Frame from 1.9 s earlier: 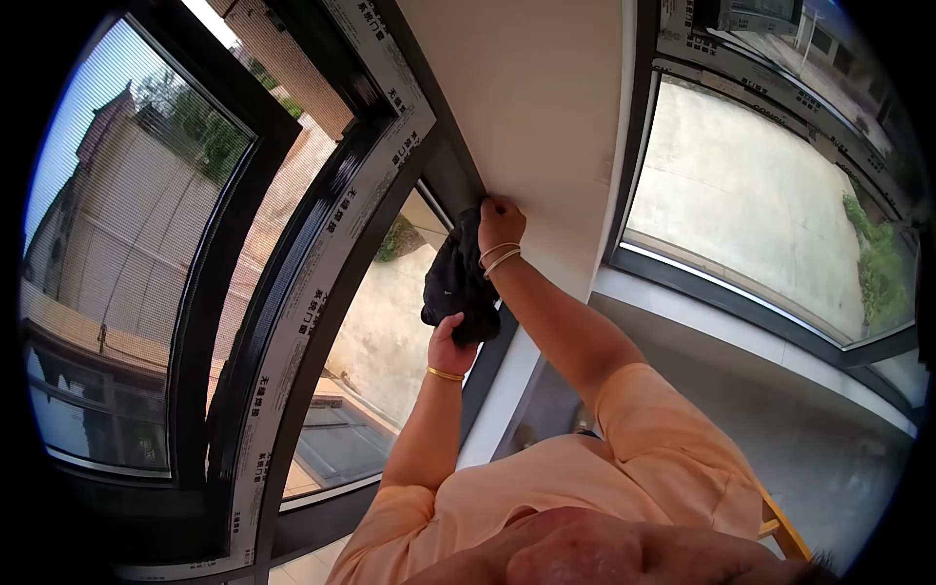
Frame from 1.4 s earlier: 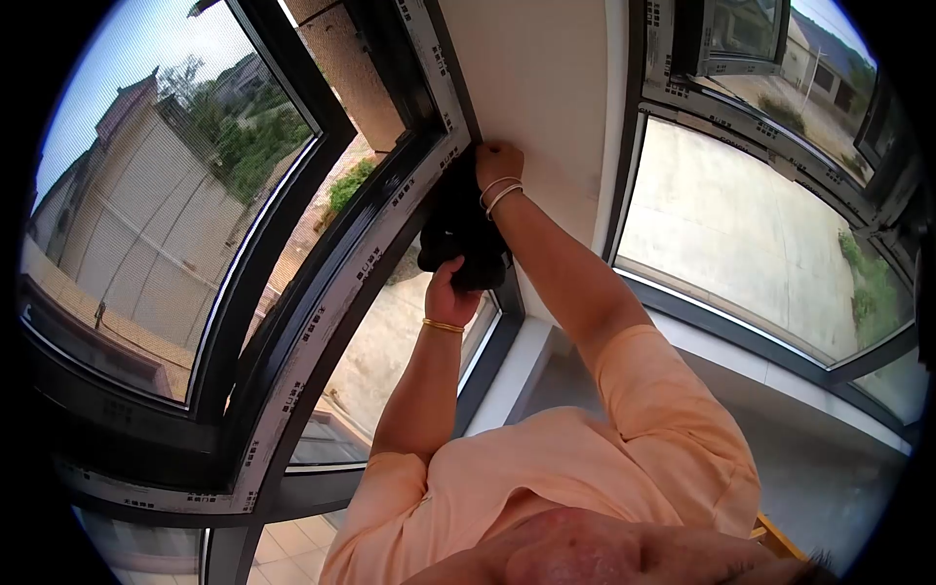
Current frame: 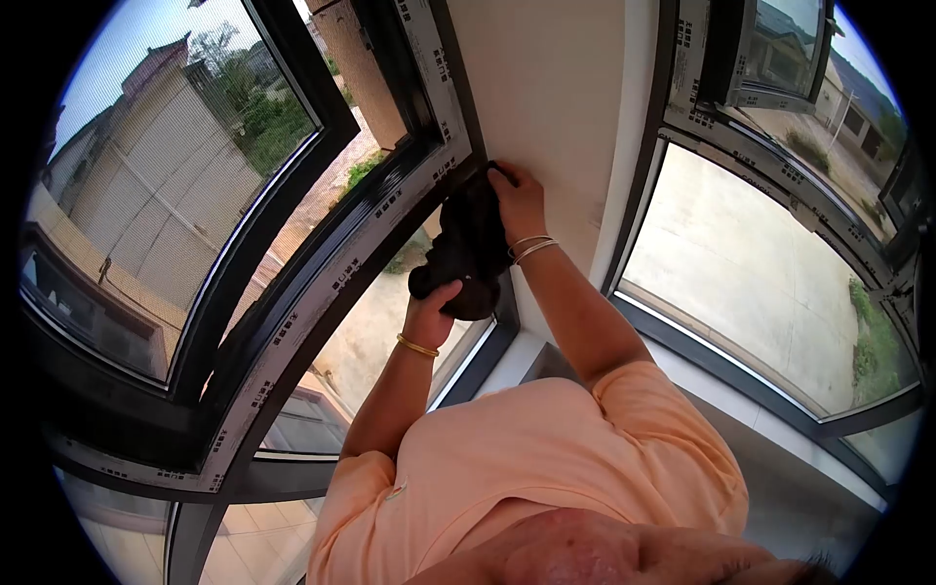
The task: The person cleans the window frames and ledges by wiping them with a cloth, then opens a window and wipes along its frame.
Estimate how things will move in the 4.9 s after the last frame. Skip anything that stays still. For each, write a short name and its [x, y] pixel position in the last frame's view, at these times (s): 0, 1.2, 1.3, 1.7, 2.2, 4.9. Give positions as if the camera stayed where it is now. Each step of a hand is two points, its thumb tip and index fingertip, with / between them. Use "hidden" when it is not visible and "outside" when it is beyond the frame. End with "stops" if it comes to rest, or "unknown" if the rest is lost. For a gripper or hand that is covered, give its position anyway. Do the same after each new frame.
black and green cloth: [468, 249] [479, 234] [477, 235] [478, 217] [447, 125] [635, 348]
hinged window screen with taped frame: [227, 212] [227, 212] [227, 212] [227, 212] [227, 212] [235, 256]
left hand: [455, 285]/[452, 253] [498, 252]/[479, 224] [493, 252]/[474, 225] [492, 225]/[478, 200] [455, 126]/[439, 101] [631, 355]/[622, 325]
right hand: [488, 171]/[490, 164] [471, 147]/[478, 148] [474, 150]/[479, 150] [469, 134]/[478, 132] [432, 23]/[437, 25] unknown

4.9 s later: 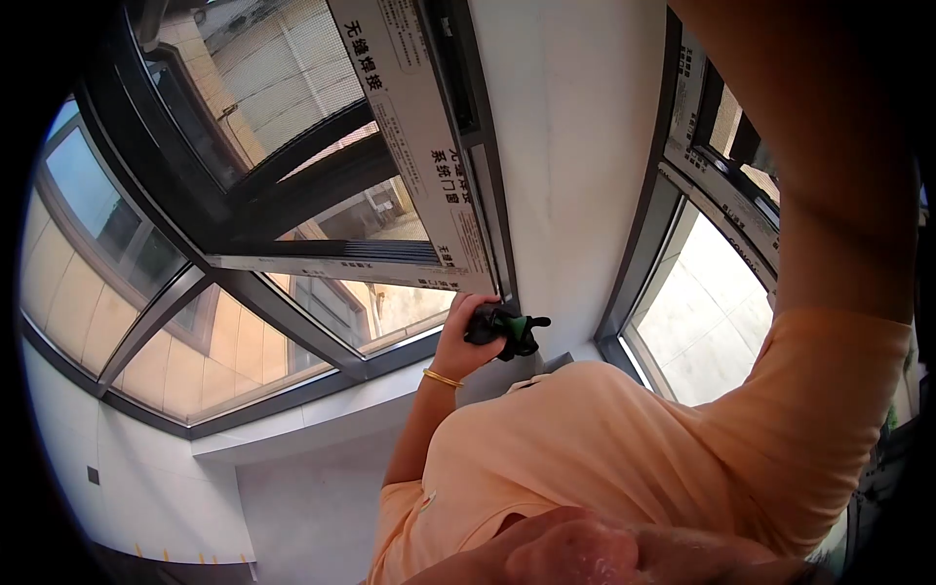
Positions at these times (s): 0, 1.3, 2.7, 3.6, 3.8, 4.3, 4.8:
black and green cloth: [505, 329] hidden [353, 264] [427, 217] [435, 195] [438, 161] [442, 156]
hinged window screen with taped frame: [300, 139] hidden [146, 214] stops

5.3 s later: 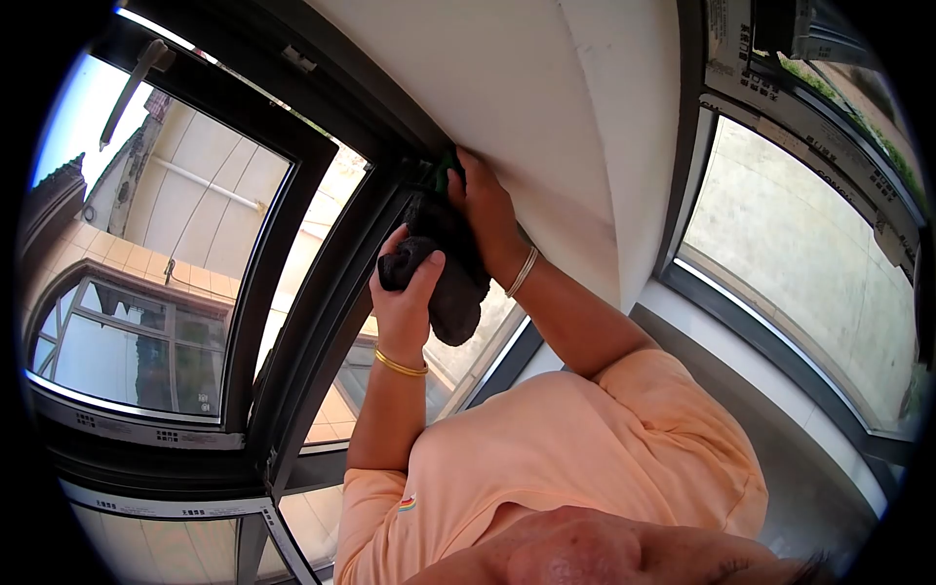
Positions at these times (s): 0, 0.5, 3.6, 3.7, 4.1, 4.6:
black and green cloth: [442, 252] [473, 273] hidden [217, 71] [341, 158] [450, 255]
left hand: [437, 255]/[413, 225] [477, 273]/[453, 245] unknown
right hand: [450, 173]/[460, 148] [478, 203]/[484, 179] unknown

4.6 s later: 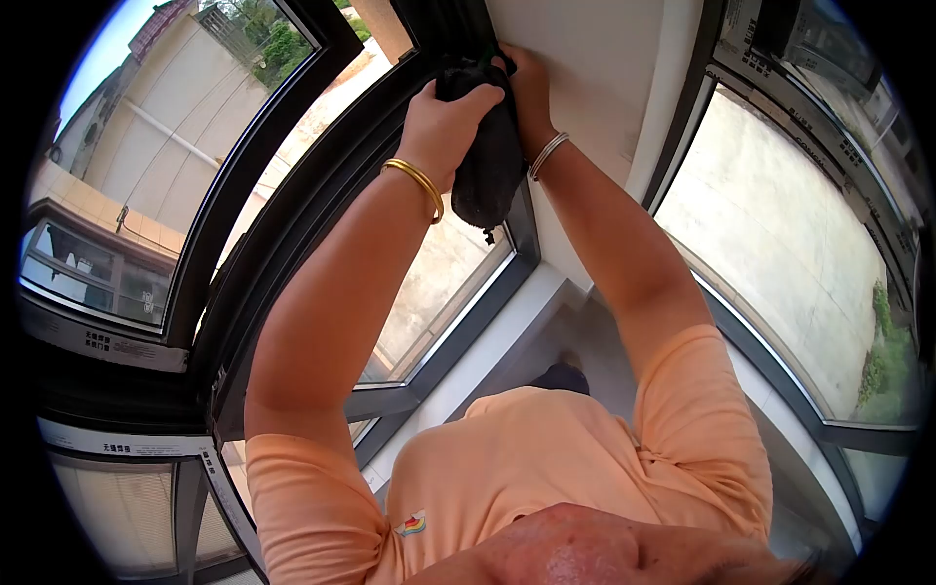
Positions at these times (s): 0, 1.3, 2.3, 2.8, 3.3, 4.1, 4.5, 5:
black and green cloth: [483, 139] [507, 262] [507, 312] [521, 282] [538, 317] [525, 300] [537, 291] [536, 289]
left hand: [500, 89]/[483, 87] [512, 262]/[501, 249] [508, 298]/[501, 297] [525, 268]/[517, 266] [539, 311]/[533, 305] [523, 311]/[520, 304] [539, 301]/[532, 291] [537, 296]/[530, 284]
right hand: [490, 56]/[493, 44] [513, 236]/[519, 228] [514, 283]/[513, 280] [530, 260]/[531, 255] [552, 296]/[559, 294] [540, 275]/[537, 272] [539, 265]/[544, 264] [536, 264]/[540, 257]

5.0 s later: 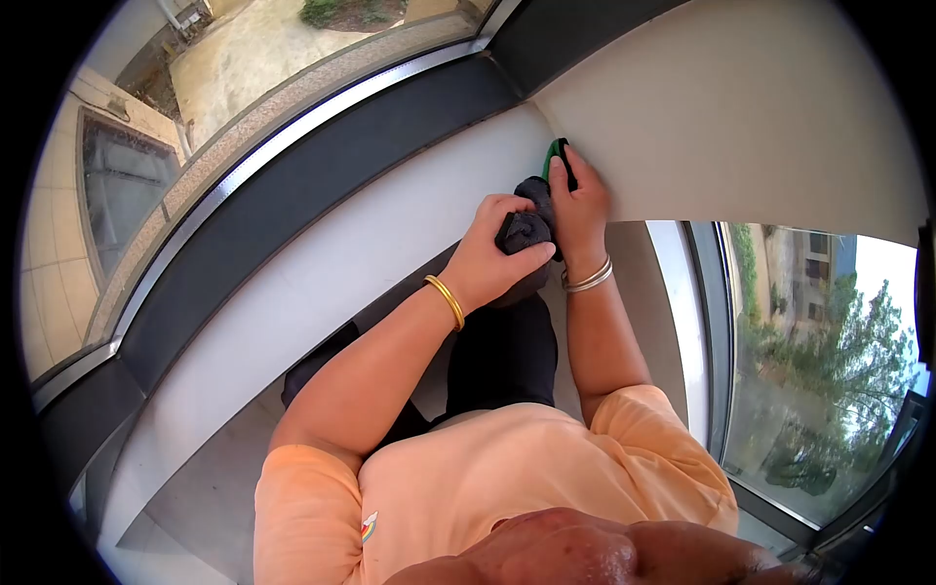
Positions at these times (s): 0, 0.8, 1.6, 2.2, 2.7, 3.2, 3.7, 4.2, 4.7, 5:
black and green cloth: [532, 222] [523, 215] [549, 270] [501, 245] [488, 225] [414, 271] [418, 308] [311, 333] [255, 363] [172, 446]
left hand: [546, 251]/[531, 206] [536, 204]/[523, 168] [567, 266]/[543, 227] [499, 213]/[497, 206] [484, 196]/[484, 190] [398, 252]/[380, 228] [416, 322]/[384, 281] [239, 324]/[216, 306] [311, 331]/[257, 315] [165, 426]/[150, 431]
right hand: [558, 160]/[564, 148] [541, 123]/[549, 114] [559, 181]/[566, 178] [473, 150]/[485, 141] [487, 101]/[495, 84] [381, 143]/[380, 115] [395, 196]/[394, 164] [313, 273]/[302, 246] [396, 239]/[393, 223] [400, 243]/[389, 233]

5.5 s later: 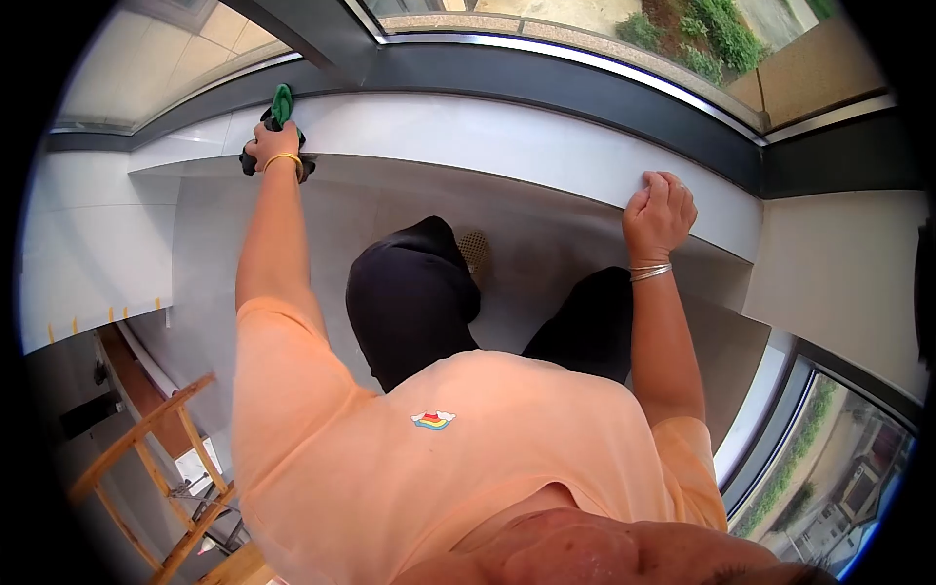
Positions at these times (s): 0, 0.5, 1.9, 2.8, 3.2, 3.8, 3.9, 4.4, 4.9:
black and green cloth: [278, 135] [484, 192] [661, 250] [667, 263] [577, 231] [669, 257] [670, 266] [744, 345] [726, 332]
left hand: [292, 123]/[262, 124] [465, 167]/[456, 184] [642, 212]/[667, 180] unknown
right hand: [647, 189]/[648, 174] [650, 193]/[653, 181] [695, 250]/[667, 245] [685, 258]/[668, 265] [611, 236]/[581, 220] [697, 255]/[685, 237] [697, 266]/[687, 249] [759, 337]/[750, 324] [745, 322]/[731, 310]

